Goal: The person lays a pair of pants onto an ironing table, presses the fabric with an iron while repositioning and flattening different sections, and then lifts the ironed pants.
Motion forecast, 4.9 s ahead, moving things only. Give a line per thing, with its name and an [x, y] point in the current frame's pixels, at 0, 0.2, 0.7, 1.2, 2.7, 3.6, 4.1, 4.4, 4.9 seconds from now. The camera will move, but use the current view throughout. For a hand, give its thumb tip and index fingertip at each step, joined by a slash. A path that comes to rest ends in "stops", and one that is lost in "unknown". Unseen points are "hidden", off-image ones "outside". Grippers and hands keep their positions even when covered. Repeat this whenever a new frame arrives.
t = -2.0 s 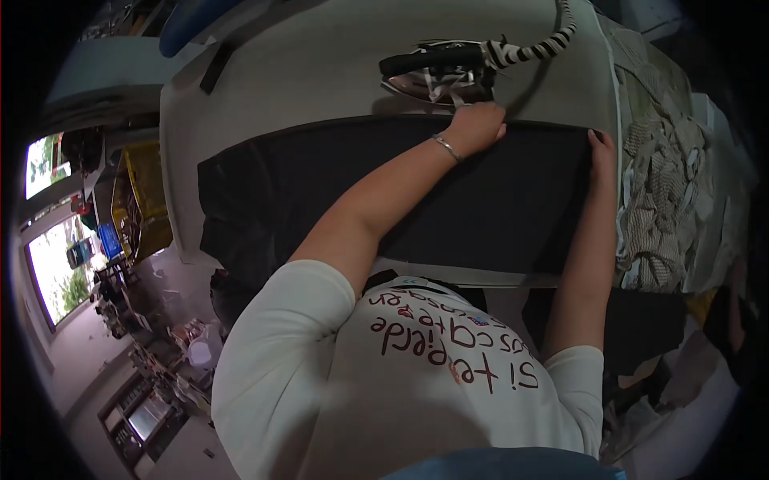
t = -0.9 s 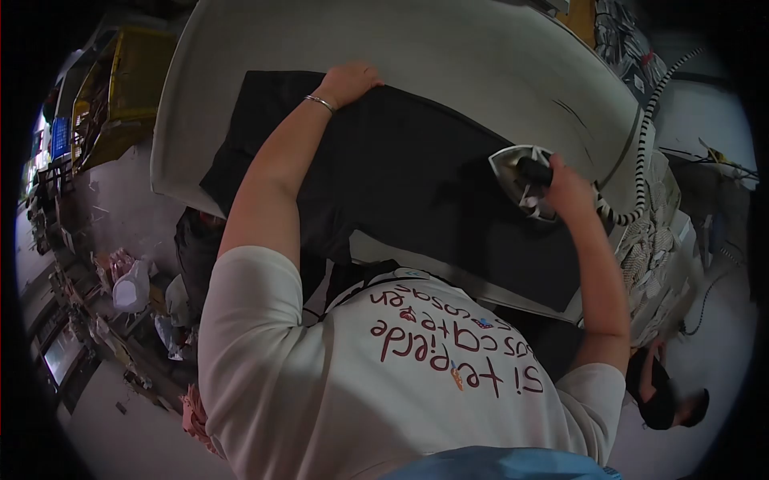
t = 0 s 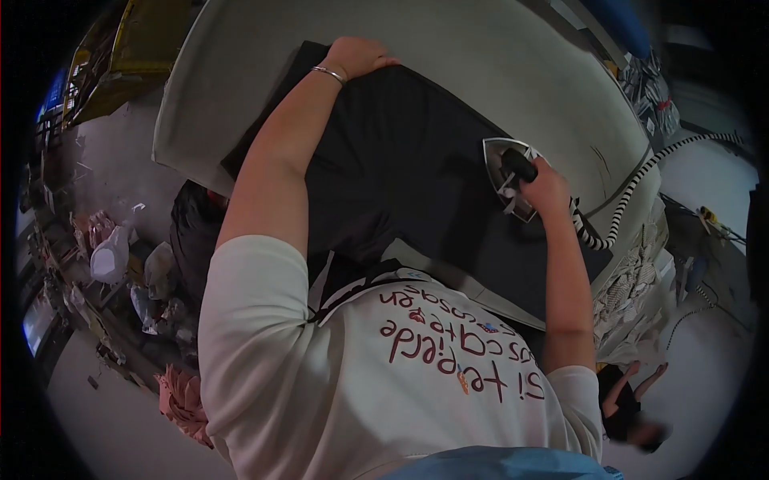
dark gray pants: [415, 168] [407, 160] [399, 171] [509, 229] [509, 229] [509, 229] [509, 229] [515, 230] [518, 241]
steam iron with striped cord: [517, 178] [499, 153] [374, 90] [332, 70] [587, 277] [562, 296] [571, 284] stops
left hand: [395, 62]/[374, 60] [366, 53]/[345, 50] [296, 36]/[290, 51] [248, 74]/[258, 90] [480, 292]/[493, 289] [486, 280]/[490, 278] [487, 278]/[490, 276] [499, 288]/[502, 284] [529, 311]/[532, 306]
right hand: [525, 178]/[534, 161] [508, 151]/[517, 133] [376, 72]/[383, 60] [328, 75]/[337, 67] [599, 283]/[597, 284] [573, 305]/[583, 294] [588, 289]/[599, 281] stops

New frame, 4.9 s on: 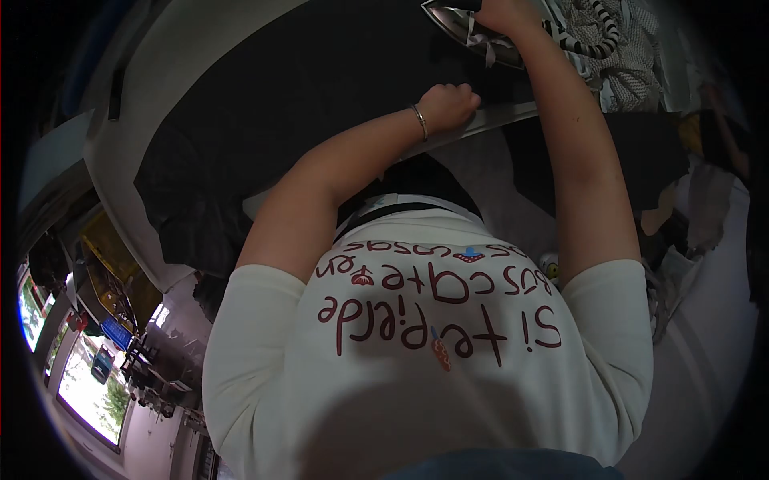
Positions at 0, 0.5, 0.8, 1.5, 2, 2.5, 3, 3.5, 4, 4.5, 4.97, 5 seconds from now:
dark gray pants: [312, 84] [326, 75] [325, 81] [264, 117] [236, 137] [209, 156] [217, 169] [225, 192] [228, 200] [195, 214] [184, 216] [184, 218]
steam iron with striped cord: [475, 26] [474, 30] [474, 34] [471, 100] [342, 124] [290, 162] [329, 80] [195, 170] [225, 149] [184, 179] [178, 182] [180, 190]
left hand: [464, 110]/[462, 102] [458, 112]/[459, 104] [492, 108]/[493, 101] [278, 170]/[276, 166] [233, 211]/[229, 207] [222, 234]/[215, 231] [154, 206]/[154, 217] [150, 211]/[158, 213] [162, 218]/[169, 220] [165, 249]/[174, 254] [181, 262]/[183, 266] [182, 264]/[184, 267]
right hand: [482, 11]/outside [481, 15]/outside [481, 20]/[483, 1] [456, 115]/[463, 77] [291, 156]/[315, 122] [252, 206]/[251, 176] [260, 130]/[265, 94] [152, 214]/[157, 186] [177, 205]/[176, 171] [149, 233]/[145, 207] [147, 227]/[145, 215] [150, 235]/[147, 224]

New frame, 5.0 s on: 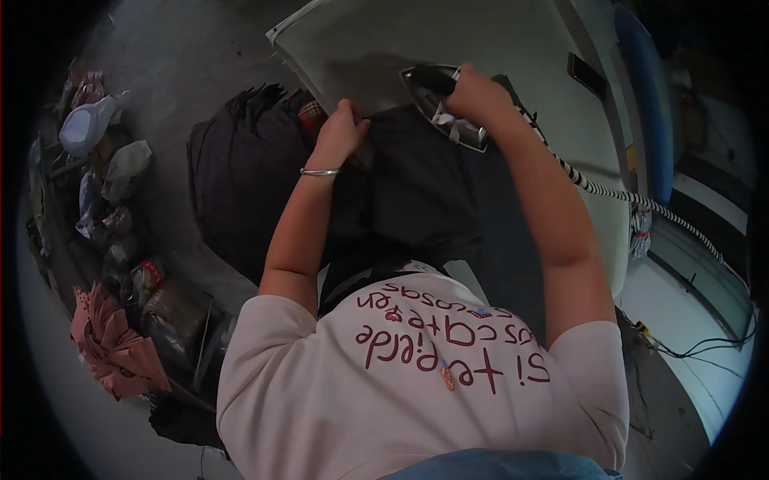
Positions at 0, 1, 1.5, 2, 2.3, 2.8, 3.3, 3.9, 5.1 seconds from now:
dark gray pants: [481, 202] [523, 252] [566, 251] [540, 219] [533, 237] [527, 275] [531, 301] [533, 300] [593, 266]
steam iron with striped cord: [446, 106] [509, 329] [502, 347] [580, 285] [593, 288] stops
left hand: [366, 122]/[351, 115] [480, 287]/[491, 286] [605, 252]/[598, 243] [492, 284]/[471, 279] [525, 301]/[520, 296] [410, 190]/[395, 173] [451, 208]/[448, 197] [506, 182]/[489, 165] [659, 10]/[652, 9]
right hand: [450, 96]/[459, 86] [510, 347]/[525, 333] [509, 361]/[518, 353] [580, 296]/[590, 297] [478, 314]/[486, 293] [558, 380]/[564, 361] [523, 365]/[525, 367] [524, 359]/[525, 362] [588, 391]/[589, 389]

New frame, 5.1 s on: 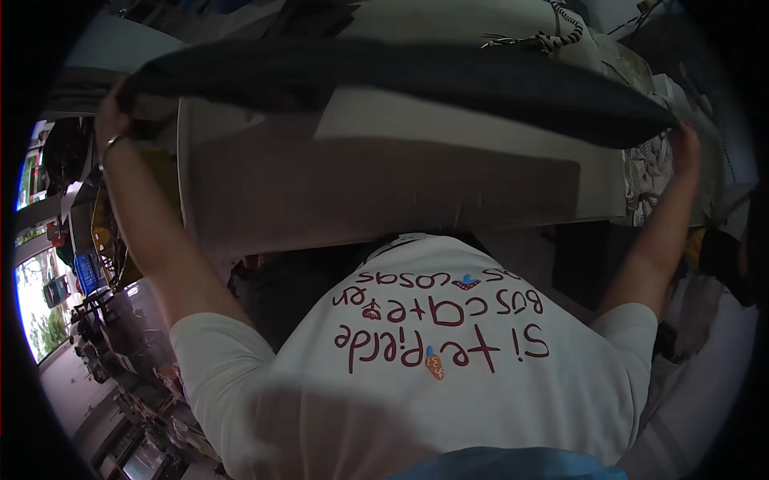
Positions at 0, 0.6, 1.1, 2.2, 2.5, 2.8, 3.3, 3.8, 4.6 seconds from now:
dark gray pants: [390, 70] [385, 129] [419, 161] [420, 151] [442, 142] [434, 139] [365, 153] [378, 151] [378, 150]
left hand: [123, 80]/[131, 75] [214, 190]/[212, 196] [294, 119]/[293, 105] [373, 125]/[368, 103] [440, 228]/[449, 218] [458, 211]/[462, 205] [349, 203]/[352, 196] [301, 214]/[302, 202] [317, 220]/[317, 211]
right hand: [680, 121]/[679, 117] [625, 177]/[626, 174] [583, 130]/[585, 127] [582, 117]/[588, 127] [585, 199]/[592, 210] [575, 188]/[584, 189] [451, 199]/[441, 185] [451, 192]/[448, 188] [458, 204]/[455, 199]

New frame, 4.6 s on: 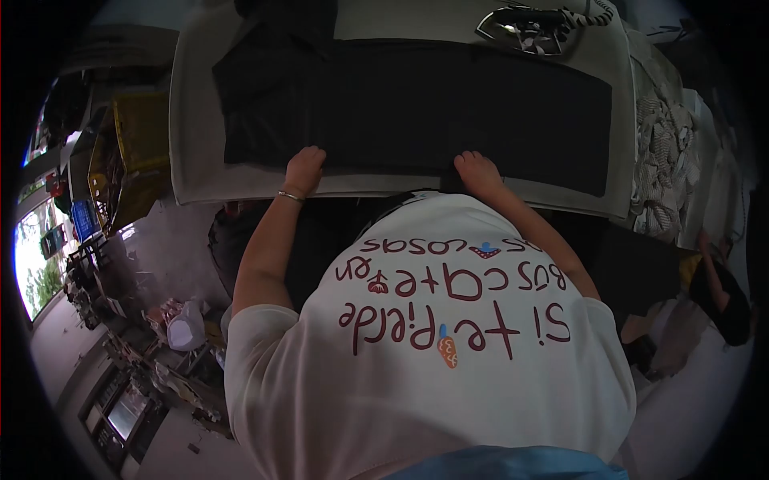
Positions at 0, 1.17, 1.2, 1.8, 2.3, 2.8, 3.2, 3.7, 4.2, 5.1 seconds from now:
dark gray pants: [390, 106] [440, 105] [441, 105] [441, 105] [425, 101] [417, 119] [428, 128] [435, 128] [393, 130] [382, 131]
steam iron with striped cord: [524, 30] [524, 30] [524, 30] [524, 30] [524, 30] [524, 30] [524, 30] [524, 30] [500, 43] [408, 72]
left hand: [318, 169]/[320, 159] [299, 168]/[304, 158] [297, 168]/[301, 158] [276, 167]/[278, 162] [430, 166]/[439, 140] [440, 70]/[439, 46] [446, 70]/[444, 63] [379, 67]/[363, 66] [361, 53]/[349, 62] [359, 50]/[355, 49]
right hand: [465, 171]/[463, 165] [508, 175]/[508, 170] [508, 175]/[508, 170] [550, 183]/[550, 179] [552, 179]/[557, 162] [455, 73]/[457, 49] [467, 74]/[466, 68] [586, 96]/[592, 93] [513, 37]/[507, 26] [407, 61]/[418, 47]

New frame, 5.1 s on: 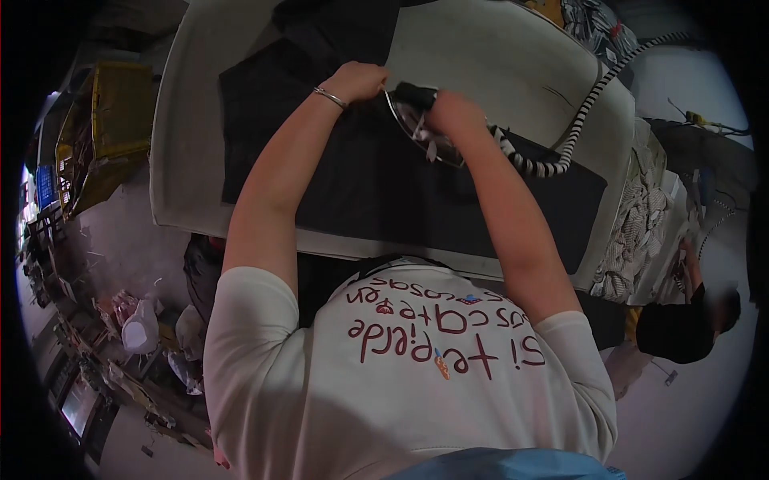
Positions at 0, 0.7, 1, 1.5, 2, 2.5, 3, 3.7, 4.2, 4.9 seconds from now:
dark gray pants: [390, 180] [433, 171] [433, 171] [433, 171] [433, 171] [433, 171] [433, 171] [373, 150] [392, 145] [406, 136]
steam iron with striped cord: [425, 124] [516, 148] [544, 165] [578, 193] [578, 207] [543, 240] [456, 214] [455, 215] [345, 194] [330, 183]
left hand: [382, 87]/[377, 83] [418, 130]/[418, 110] [400, 127]/[399, 106] [385, 117]/[385, 98] [462, 214]/[478, 190] [435, 246]/[453, 234] [345, 171]/[340, 146] [240, 153]/[238, 157] [279, 138]/[273, 138] [254, 138]/[251, 138]
right hand: [431, 116]/[442, 102] [532, 141]/[540, 134] [558, 165]/[565, 155] [587, 191]/[586, 198] [590, 206]/[587, 215] [547, 248]/[552, 236] [459, 225]/[463, 218] [451, 231]/[461, 206] [333, 195]/[358, 180] [309, 183]/[329, 171]

